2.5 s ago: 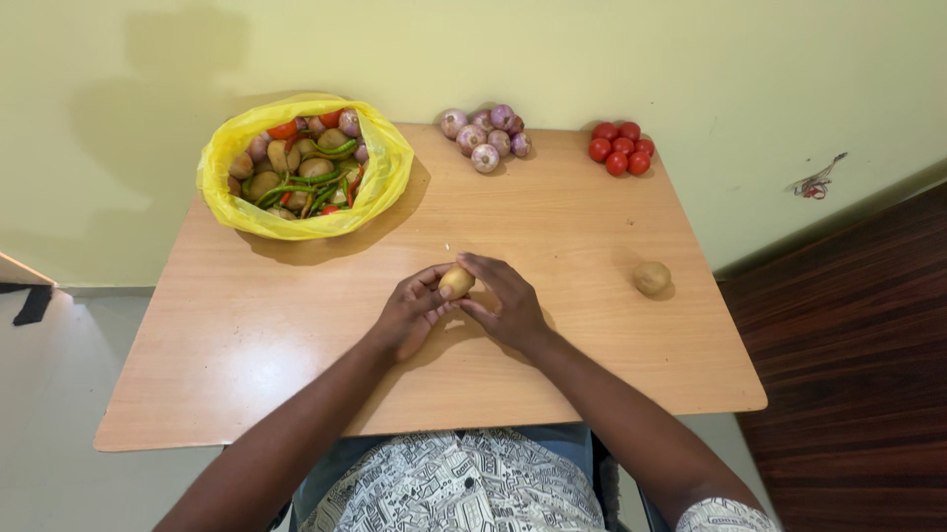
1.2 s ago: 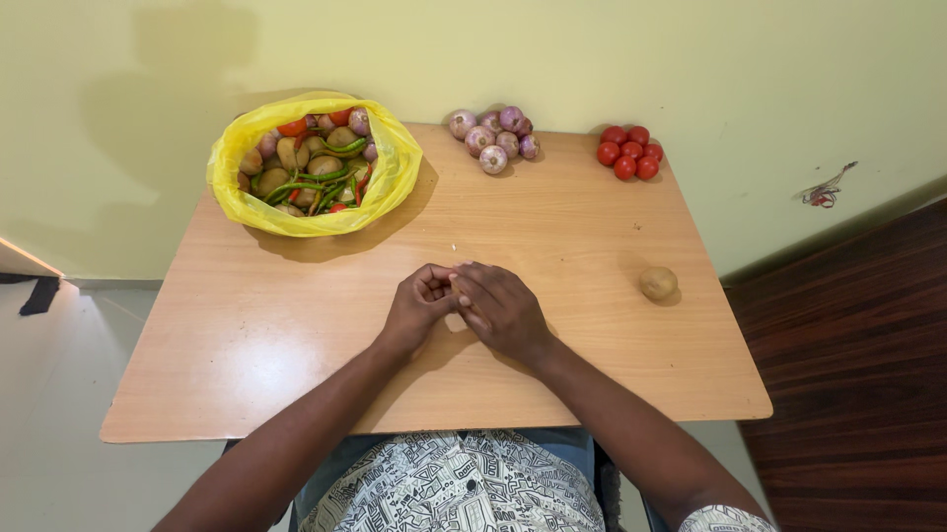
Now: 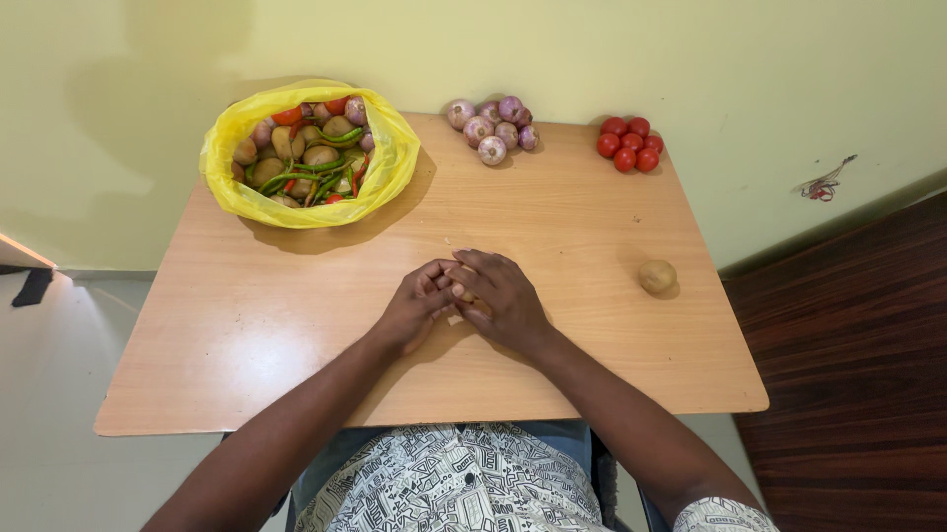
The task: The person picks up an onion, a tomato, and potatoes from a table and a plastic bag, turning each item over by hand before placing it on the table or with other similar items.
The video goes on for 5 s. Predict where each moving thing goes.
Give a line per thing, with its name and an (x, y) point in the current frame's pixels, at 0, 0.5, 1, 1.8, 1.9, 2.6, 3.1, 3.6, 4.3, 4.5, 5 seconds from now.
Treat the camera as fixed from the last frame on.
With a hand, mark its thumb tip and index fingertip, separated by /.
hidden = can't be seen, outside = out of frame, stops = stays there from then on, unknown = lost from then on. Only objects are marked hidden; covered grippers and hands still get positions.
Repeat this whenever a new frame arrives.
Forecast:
left hand: (460, 285)/(468, 269) (444, 275)/(462, 264) (442, 269)/(455, 260) (463, 298)/(459, 268) (465, 298)/(460, 265) (456, 287)/(454, 263) (455, 284)/(459, 266) (448, 277)/(455, 260) (444, 267)/(457, 272) (445, 270)/(460, 265) (453, 284)/(463, 266)
right hand: (456, 304)/(452, 268) (458, 303)/(465, 254) (458, 297)/(462, 252) (461, 311)/(459, 249) (462, 311)/(461, 246) (457, 297)/(458, 255) (455, 298)/(466, 259) (454, 302)/(454, 259) (450, 303)/(470, 265) (455, 299)/(464, 262) (454, 305)/(454, 261)

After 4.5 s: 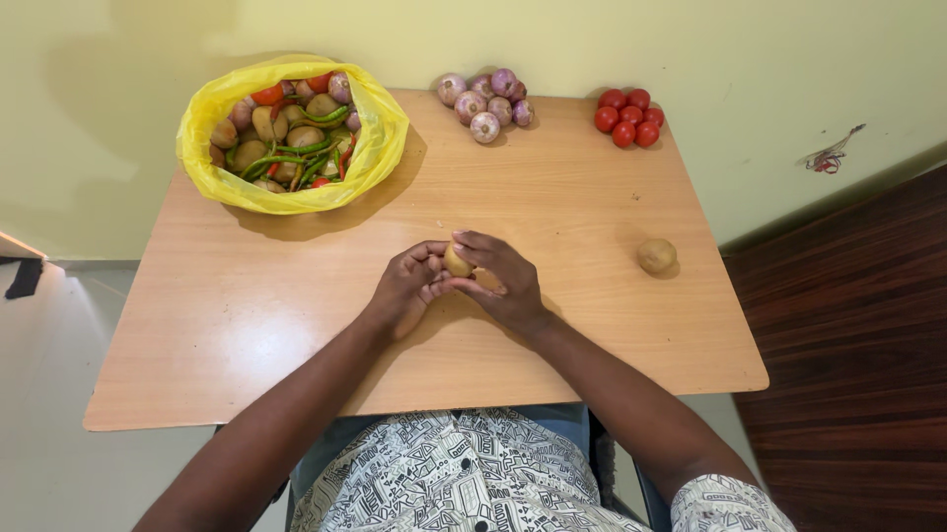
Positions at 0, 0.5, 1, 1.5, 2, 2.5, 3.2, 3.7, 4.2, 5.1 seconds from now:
left hand: (438, 256)/(454, 250) (447, 270)/(457, 251) (450, 273)/(455, 246) (455, 278)/(446, 238) (453, 274)/(450, 248) (447, 264)/(461, 258) (440, 256)/(460, 260) (446, 260)/(468, 265) (447, 268)/(448, 263) (455, 277)/(453, 260)
right hand: (449, 286)/(458, 247) (449, 292)/(447, 247) (455, 288)/(446, 244) (459, 289)/(452, 237) (458, 290)/(447, 237) (454, 294)/(450, 239) (445, 297)/(448, 243) (447, 301)/(451, 244) (449, 286)/(448, 234) (452, 293)/(438, 250)

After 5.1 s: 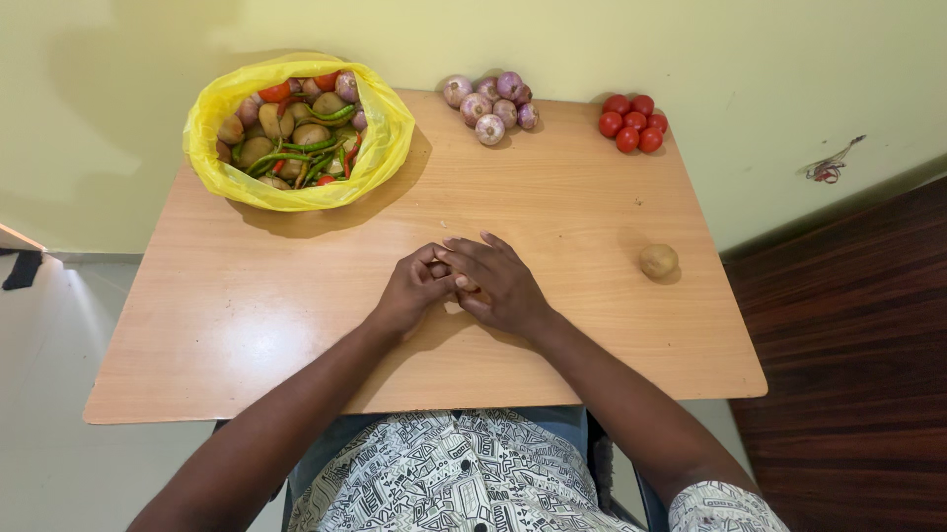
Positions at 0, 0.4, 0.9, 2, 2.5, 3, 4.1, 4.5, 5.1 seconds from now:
light brown oval potato: (460, 273) (453, 260) (460, 270) (456, 262) (450, 254) (450, 260) (457, 263) (464, 270) (465, 268)
left hand: (460, 279)/(458, 262) (453, 272)/(445, 250) (464, 283)/(461, 247) (444, 261)/(459, 249) (426, 249)/(446, 245) (439, 255)/(444, 249) (456, 273)/(448, 250) (461, 282)/(460, 251) (460, 281)/(457, 248)
right hand: (457, 295)/(444, 252) (460, 289)/(455, 241) (459, 286)/(453, 252) (456, 283)/(459, 248) stops

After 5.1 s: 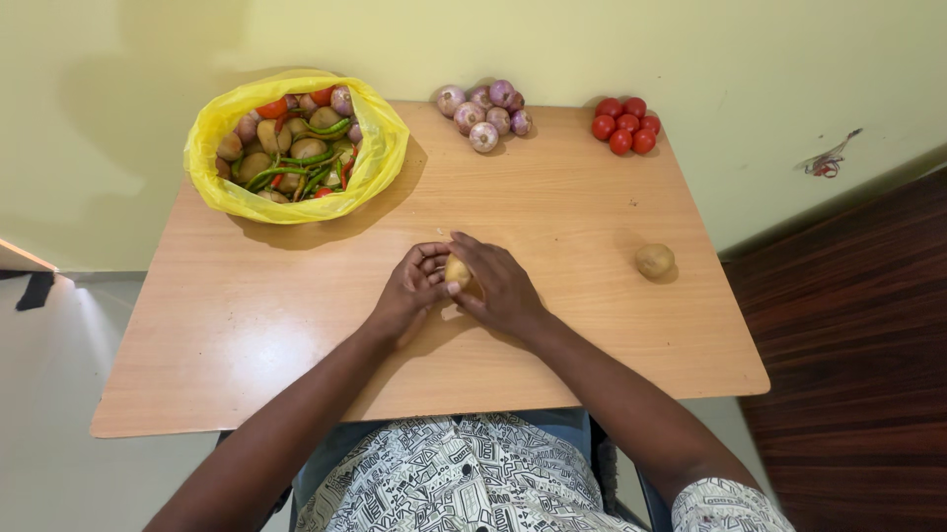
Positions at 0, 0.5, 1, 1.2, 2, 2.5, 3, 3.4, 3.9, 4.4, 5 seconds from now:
left hand: (454, 284)/(451, 251) (451, 278)/(456, 252) (449, 276)/(457, 255) (449, 275)/(458, 259) (438, 268)/(440, 259) (448, 280)/(445, 253) (457, 288)/(433, 243) (451, 280)/(440, 241) (455, 291)/(438, 237) (451, 282)/(446, 238) (447, 275)/(454, 251)
right hand: (454, 294)/(451, 246) (454, 295)/(454, 239) (452, 293)/(456, 229) (450, 293)/(445, 248) (456, 283)/(435, 248) (449, 297)/(436, 260) (454, 290)/(447, 260) (451, 286)/(446, 246) (454, 295)/(451, 251) (452, 293)/(457, 248) (457, 289)/(456, 239)

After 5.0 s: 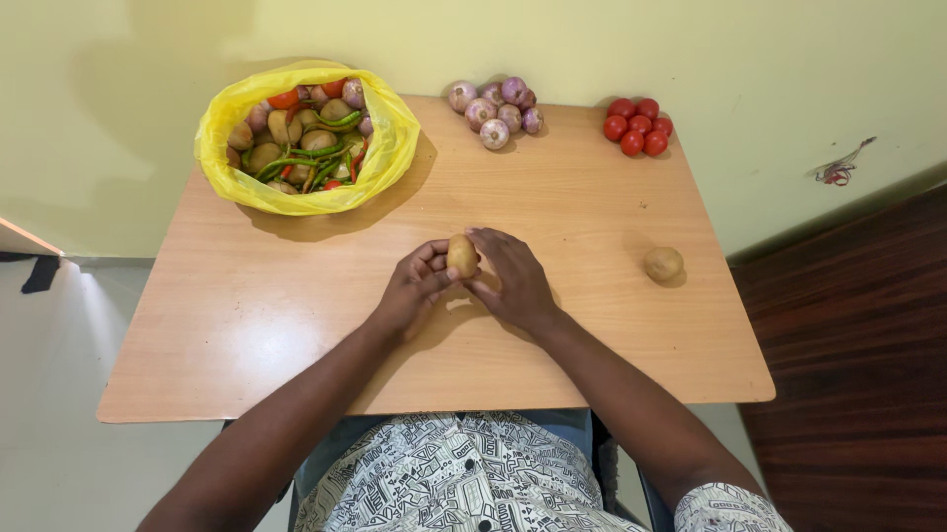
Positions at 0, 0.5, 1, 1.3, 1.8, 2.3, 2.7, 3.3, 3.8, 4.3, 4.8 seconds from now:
light brown oval potato: (462, 256) (463, 264) (469, 270) (452, 248) (449, 253) (463, 263) (464, 262) (458, 260) (464, 266) (626, 236) (627, 241)
left hand: (455, 271)/(462, 247) (448, 264)/(472, 251) (458, 273)/(470, 253) (446, 257)/(455, 238) (455, 270)/(444, 243) (467, 278)/(455, 254) (466, 278)/(453, 255) (459, 270)/(450, 254) (459, 274)/(467, 252) (469, 278)/(472, 267) (470, 282)/(473, 276)
right hand: (465, 285)/(467, 235) (454, 290)/(466, 241) (460, 291)/(459, 239) (461, 275)/(460, 243) (462, 277)/(456, 243) (463, 292)/(461, 233) (462, 279)/(459, 239) (463, 285)/(460, 242) (460, 293)/(458, 242) (612, 249)/(625, 218) (612, 244)/(636, 214)

